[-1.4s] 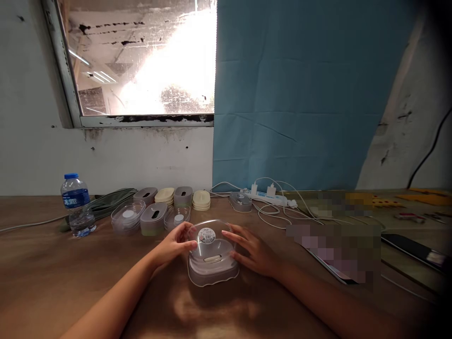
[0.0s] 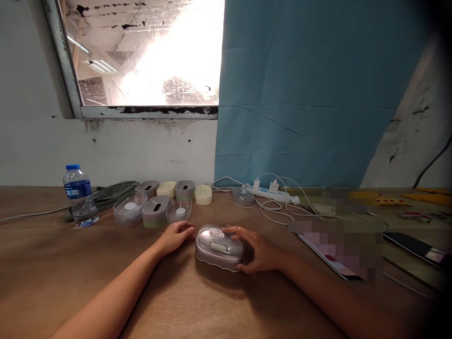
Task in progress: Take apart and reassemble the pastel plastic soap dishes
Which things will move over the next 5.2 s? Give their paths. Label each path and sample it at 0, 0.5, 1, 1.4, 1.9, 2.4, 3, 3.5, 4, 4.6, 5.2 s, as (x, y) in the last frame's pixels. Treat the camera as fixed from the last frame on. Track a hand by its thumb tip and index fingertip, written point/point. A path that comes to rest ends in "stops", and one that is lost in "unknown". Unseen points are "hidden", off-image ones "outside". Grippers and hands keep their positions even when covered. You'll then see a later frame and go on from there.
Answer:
grey slotted soap dish shell: (219, 251) (229, 222) (240, 190) stops
clear soap dish lid: (219, 242) (229, 217) (241, 186) stops
grey slotted soap dish shell: (155, 210) (155, 210) (155, 210) (155, 210) (155, 210) (155, 210) (155, 206) (154, 199) (214, 232) (211, 240) (210, 248)
cream soap dish tray: (203, 190) (203, 190) (203, 190) (203, 190) (203, 190) (201, 190) (212, 193) (215, 243) (213, 254) (211, 255) (209, 264)
left hand: (197, 228)/(198, 229) (190, 231)/(193, 234) (186, 229)/(190, 232) (187, 231)/(191, 233) (186, 224)/(189, 227) (178, 217)/(180, 210) (160, 219)/(164, 212) (161, 208)/(163, 202) (199, 243)/(205, 237) (191, 231)/(197, 222) (176, 217)/(180, 220)
right hand: (240, 267)/(226, 236) (234, 237)/(230, 215) (237, 196)/(239, 185) (238, 197)/(246, 185) (227, 200)/(222, 191) (197, 198)/(199, 193) (214, 202)/(214, 200) (241, 246)/(234, 248) (245, 232)/(237, 214) (231, 263)/(218, 242) (230, 273)/(216, 251)

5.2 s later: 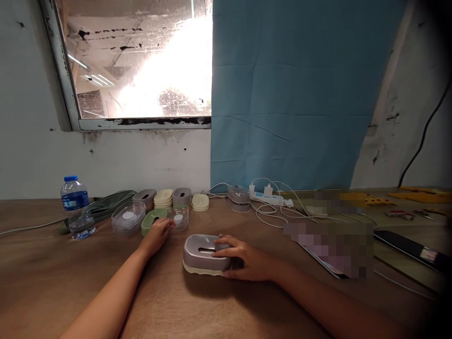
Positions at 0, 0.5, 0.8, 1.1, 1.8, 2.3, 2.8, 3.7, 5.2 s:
grey slotted soap dish shell: (207, 253) (205, 254) (204, 253) (204, 253) (205, 252) (214, 254) (215, 254) (214, 251) (217, 201)
clear soap dish lid: (177, 218) (176, 218) (176, 217) (171, 208) (175, 200) (209, 230) (215, 242) (214, 242) (217, 197)
left hand: (174, 225)/(178, 227) (171, 219)/(173, 220) (171, 218)/(173, 218) (165, 212)/(166, 212) (163, 208)/(163, 209) (186, 228)/(188, 229) (193, 237)/(192, 243) (194, 244)/(200, 231) (180, 230)/(186, 229)
right hand: (228, 278)/(213, 256) (227, 276)/(212, 258) (226, 277)/(212, 261) (224, 275)/(211, 260) (223, 271)/(213, 260) (225, 253)/(225, 219) (228, 257)/(221, 228) (232, 262)/(221, 228) (216, 208)/(217, 201)

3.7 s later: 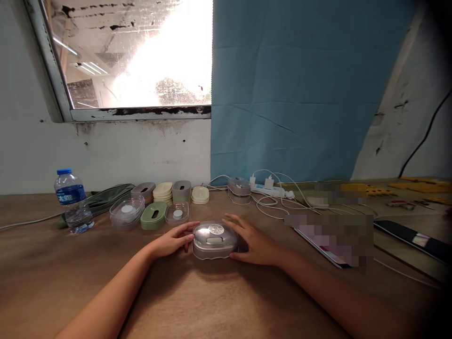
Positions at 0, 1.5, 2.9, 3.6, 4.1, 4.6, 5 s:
grey slotted soap dish shell: (215, 244) (218, 194) stops
clear soap dish lid: (215, 234) (218, 190) stops
green slotted soap dish shell: (154, 216) (154, 216) (169, 193) (215, 245) (192, 198) (214, 233) (215, 242)
cream soap dish tray: (200, 193) (200, 193) (236, 200) (224, 207) (214, 232) (215, 252) (215, 257)
left hand: (194, 237)/(200, 224) (180, 224)/(186, 222) (168, 206)/(171, 198) (201, 266)/(209, 253) (182, 214)/(182, 206) (198, 247)/(205, 237) (201, 260)/(209, 250)
right hand: (233, 254)/(222, 220) (216, 200)/(217, 194) (240, 218)/(242, 217) (234, 224)/(237, 223) (237, 243)/(231, 236) (242, 222)/(237, 219) (233, 267)/(215, 241)

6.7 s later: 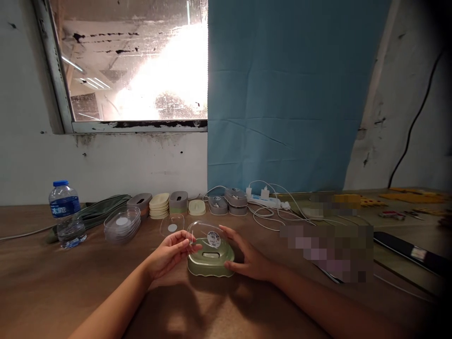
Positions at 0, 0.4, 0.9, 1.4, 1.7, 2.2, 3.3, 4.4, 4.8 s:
green slotted soap dish shell: (210, 259) (213, 260) (216, 263) (217, 265) (217, 265) (207, 210) (217, 199) stops
clear soap dish lid: (208, 239) (213, 246) (216, 251) (217, 254) (216, 254) (207, 205) (217, 194) stops
cream soap dish tray: (197, 207) (197, 207) (197, 207) (197, 207) (197, 207) (197, 207) (192, 208) (197, 252) (194, 265)
clear soap dish lid: (172, 226) (172, 226) (172, 226) (172, 226) (172, 226) (172, 226) (170, 225) (157, 227) (157, 227)
left hand: (189, 241)/(192, 240) (190, 243)/(192, 232) (195, 249)/(201, 242) (194, 251)/(202, 243) (192, 250)/(199, 240) (177, 238)/(182, 229) (170, 242)/(179, 230) (192, 263)/(203, 257) (190, 255)/(194, 247)
right hand: (226, 265)/(221, 228) (230, 266)/(221, 232) (236, 277)/(225, 243) (240, 287)/(220, 245) (239, 285)/(215, 250) (213, 225)/(206, 206) (191, 218)/(192, 213) (175, 205)/(175, 198) (185, 206)/(181, 200)

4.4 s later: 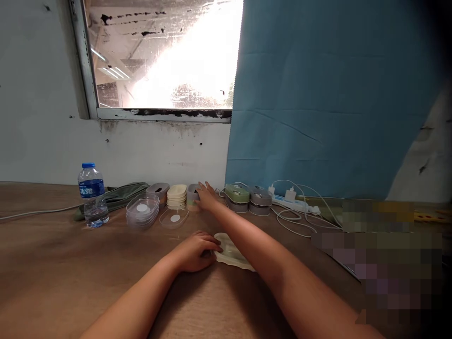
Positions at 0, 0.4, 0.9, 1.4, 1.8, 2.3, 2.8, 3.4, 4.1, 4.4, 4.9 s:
grey slotted soap dish shell: (194, 192) (201, 184) (238, 242) (244, 267) (245, 262) (243, 268) (243, 270) (244, 268) (218, 216) (216, 202) (220, 201)
cream soap dish tray: (232, 252) (236, 270) (252, 281) (273, 289) (267, 280) (267, 285) hidden hidden hidden hidden hidden
clear soap dish lid: (174, 218) (174, 218) (174, 218) (174, 218) (177, 217) (223, 229) (238, 254) (242, 256) (218, 211) (216, 198) (220, 196)
left hand: (215, 260)/(227, 256) (215, 252)/(219, 244) (218, 238)/(220, 223) (217, 250)/(222, 240) (171, 233)/(175, 232) (208, 218)/(209, 218) (220, 232)/(221, 238) (224, 256)/(224, 237) (175, 220)/(175, 221) (178, 222)/(178, 223) (180, 224)/(180, 226)
right hand: (194, 198)/(194, 191) (206, 200)/(202, 193) (267, 266)/(251, 255) (280, 315)/(260, 274) (268, 293)/(263, 270) (269, 294)/(254, 261) (267, 294)/(248, 243) (269, 288)/(249, 243) (223, 229)/(219, 213) (216, 211)/(217, 205) (196, 205)/(197, 200)

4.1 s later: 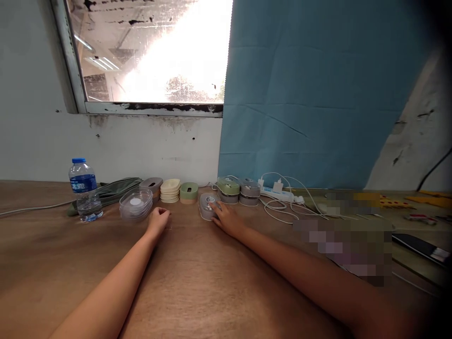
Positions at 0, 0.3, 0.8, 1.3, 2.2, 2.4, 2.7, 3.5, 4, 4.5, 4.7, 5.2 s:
grey slotted soap dish shell: (209, 206) (208, 195) (211, 193) stops
clear soap dish lid: (209, 202) (208, 191) (211, 188) stops
green slotted soap dish shell: (189, 190) (189, 190) (186, 191) (195, 195) (262, 235) (261, 200) (242, 191) (219, 236) (218, 238) (215, 238) (215, 237) (217, 241)
cream soap dish tray: (170, 185) (170, 185) (170, 185) (170, 185) (173, 181) (193, 188) (221, 233) (217, 253) (218, 254) (213, 253) stops
left hand: (168, 211)/(168, 212) (171, 213)/(171, 214) (173, 215)/(173, 217) (172, 216)/(174, 216) (178, 186)/(180, 179) (193, 195)/(190, 187) (204, 241)/(212, 229) (207, 264)/(208, 219) (202, 253)/(207, 224) (144, 205)/(145, 201) (144, 206)/(143, 206) (143, 199)/(143, 194)
right hand: (213, 218)/(210, 204) (207, 202)/(208, 197) (189, 197)/(190, 192) (204, 208)/(200, 203) (287, 251)/(274, 245) (278, 219)/(269, 213) (253, 210)/(249, 201) (248, 246)/(231, 231) (245, 253)/(231, 237) (232, 256)/(216, 236) (228, 254)/(213, 239) (232, 258)/(215, 244)

